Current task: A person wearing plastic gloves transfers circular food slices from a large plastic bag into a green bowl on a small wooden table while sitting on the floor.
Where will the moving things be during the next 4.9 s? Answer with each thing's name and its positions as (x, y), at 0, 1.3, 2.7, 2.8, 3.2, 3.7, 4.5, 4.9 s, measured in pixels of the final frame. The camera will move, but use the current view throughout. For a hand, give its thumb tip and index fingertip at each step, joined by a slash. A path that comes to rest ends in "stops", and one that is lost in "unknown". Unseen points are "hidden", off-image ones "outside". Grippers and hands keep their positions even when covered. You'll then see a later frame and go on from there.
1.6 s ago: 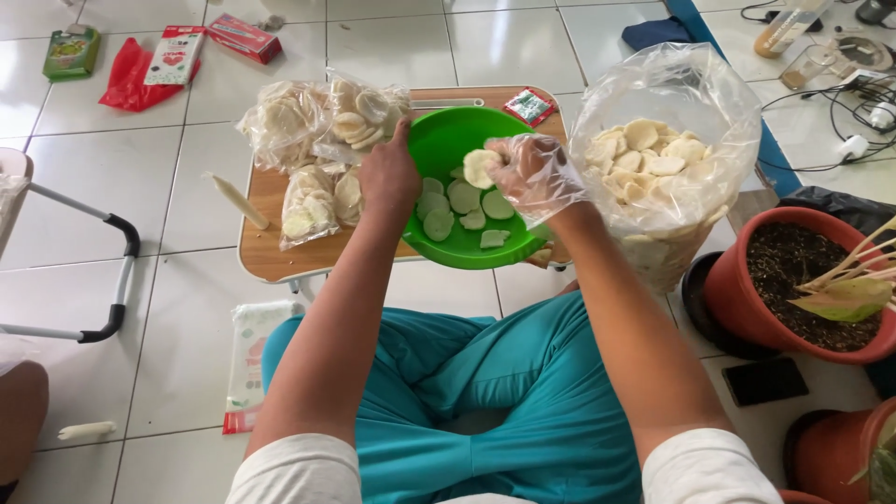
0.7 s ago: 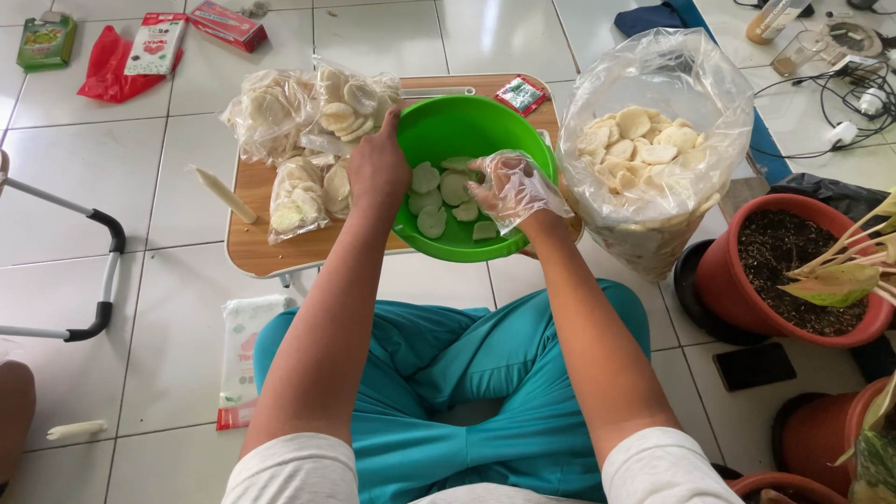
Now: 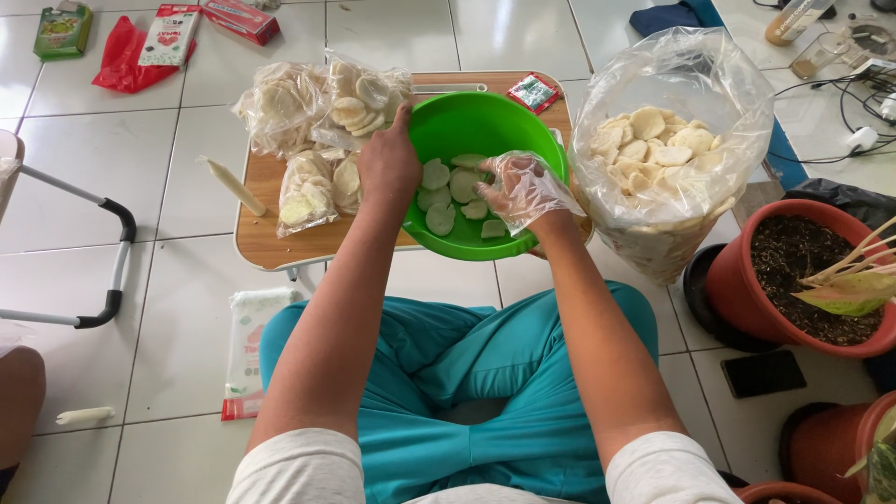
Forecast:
right hand: (476, 183)/(475, 170) (622, 153)/(630, 146) (479, 196)/(491, 201) (481, 187)/(494, 195) (563, 92)/(588, 119) (657, 122)/(674, 104) (654, 116)/(659, 124) (648, 119)/(655, 105)

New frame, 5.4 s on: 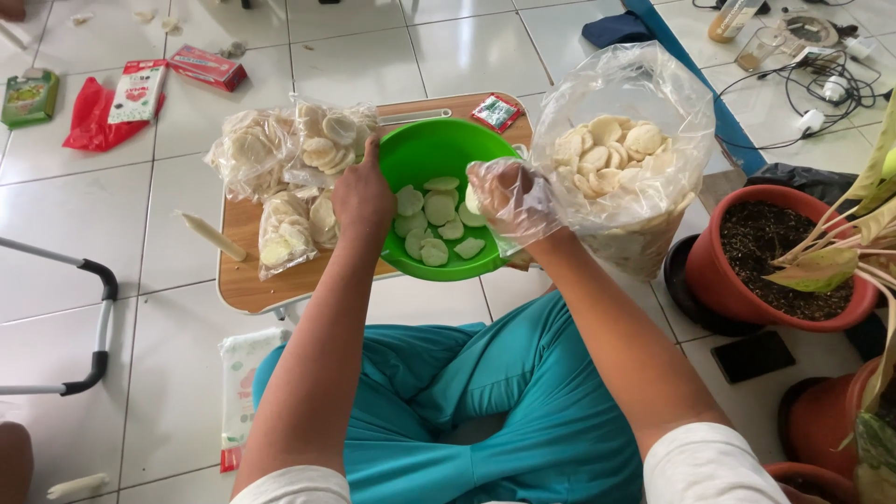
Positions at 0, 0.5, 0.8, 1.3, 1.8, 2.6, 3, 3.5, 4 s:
round pale food slice: hidden hidden hidden hidden hidden hidden (466, 211) (446, 226) (446, 226)
right hand: (475, 174)/(486, 163) (472, 214)/(472, 215) (462, 202)/(474, 212) (584, 119)/(589, 124) (585, 132)/(593, 128) (575, 111)/(593, 118) (465, 191)/(466, 186) (447, 210)/(451, 196) (444, 213)/(446, 201)

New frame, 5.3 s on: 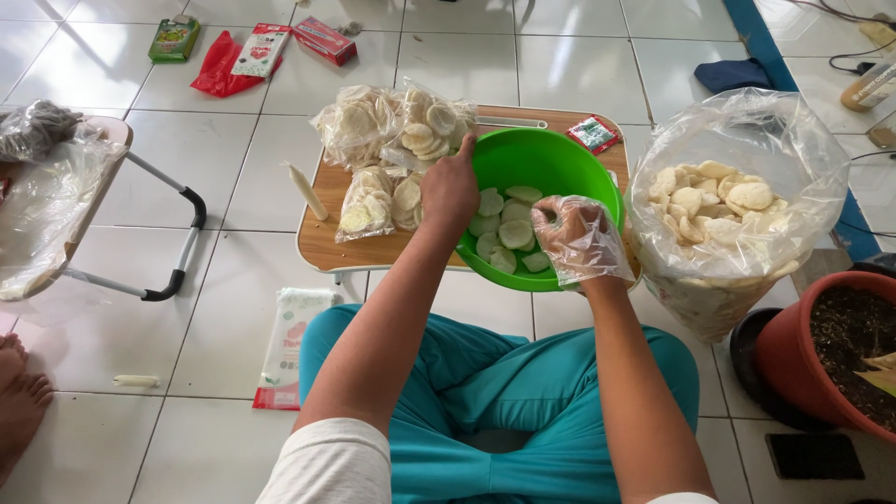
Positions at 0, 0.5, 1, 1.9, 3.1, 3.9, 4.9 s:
green plastic bowl: (538, 209) (534, 208) (527, 204) (528, 209) (532, 206) (525, 204) (515, 208)
right hand: (516, 215)/(518, 207) (540, 207)/(544, 203) (702, 175)/(708, 179) (688, 178)/(690, 185) (528, 225)/(531, 216) (665, 186)/(669, 161) (694, 176)/(695, 177)

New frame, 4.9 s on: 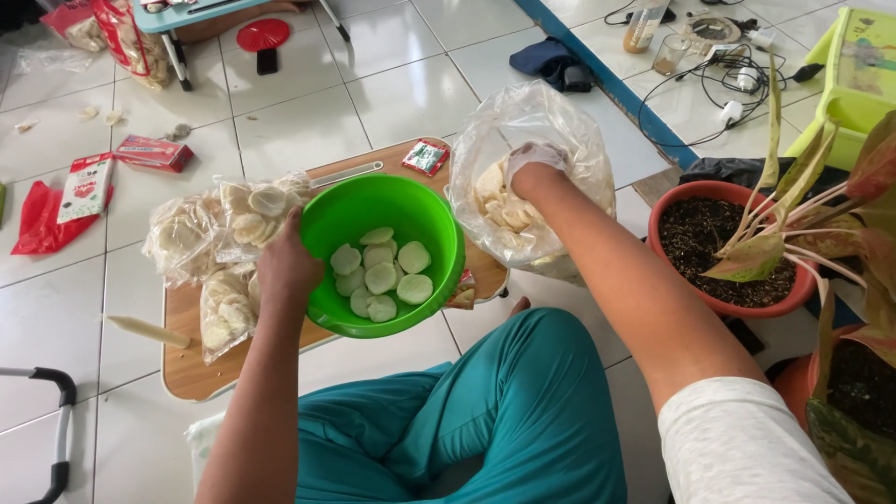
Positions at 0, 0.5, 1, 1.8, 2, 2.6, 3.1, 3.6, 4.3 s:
round pale food slice: hidden hidden (388, 268) (392, 300) stops
right hand: (523, 167)/(527, 166) (525, 152)/(533, 155) (394, 242)/(385, 240) (375, 277)/(376, 272) (371, 275)/(375, 271) (470, 182)/(479, 189) (509, 177)/(521, 185) (502, 166)/(516, 180) (447, 201)/(420, 201)

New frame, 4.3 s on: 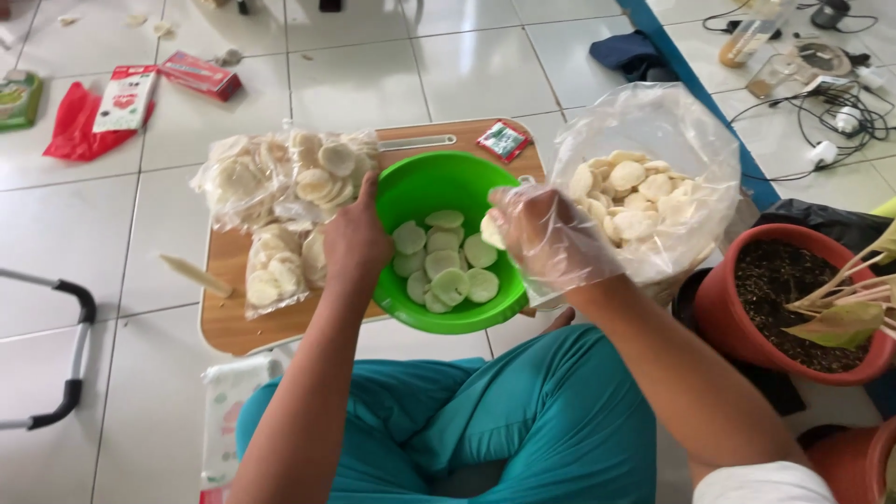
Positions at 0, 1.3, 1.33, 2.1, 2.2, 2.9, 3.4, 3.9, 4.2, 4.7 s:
round pale food slice: (494, 228) (438, 272) stops
round pale food slice: hidden hidden hidden hidden hidden (521, 215) (452, 244) stops
right hand: (537, 200)/(508, 194) (599, 182)/(606, 177) (607, 187)/(617, 183) (603, 196)/(615, 190) (598, 198)/(611, 191) (523, 208)/(538, 216) (439, 231)/(452, 232) (476, 235)/(464, 228) (564, 173)/(564, 160) (579, 192)/(585, 202)

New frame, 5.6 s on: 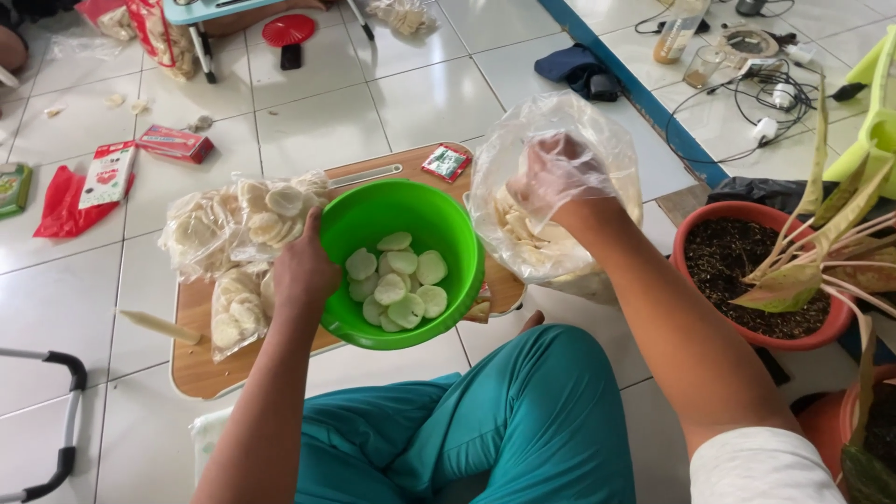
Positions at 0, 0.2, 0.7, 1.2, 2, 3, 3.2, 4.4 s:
green plastic bowl: (399, 263) (404, 262) (409, 259) (413, 252) (408, 257) (401, 262) (402, 261) (414, 253)
right hand: (519, 155)/(541, 150) (486, 193)/(502, 178) (388, 260)/(396, 247) (409, 268)/(414, 259) (489, 179)/(489, 179) (534, 174)/(537, 179) (541, 148)/(544, 151) (414, 255)/(402, 241)

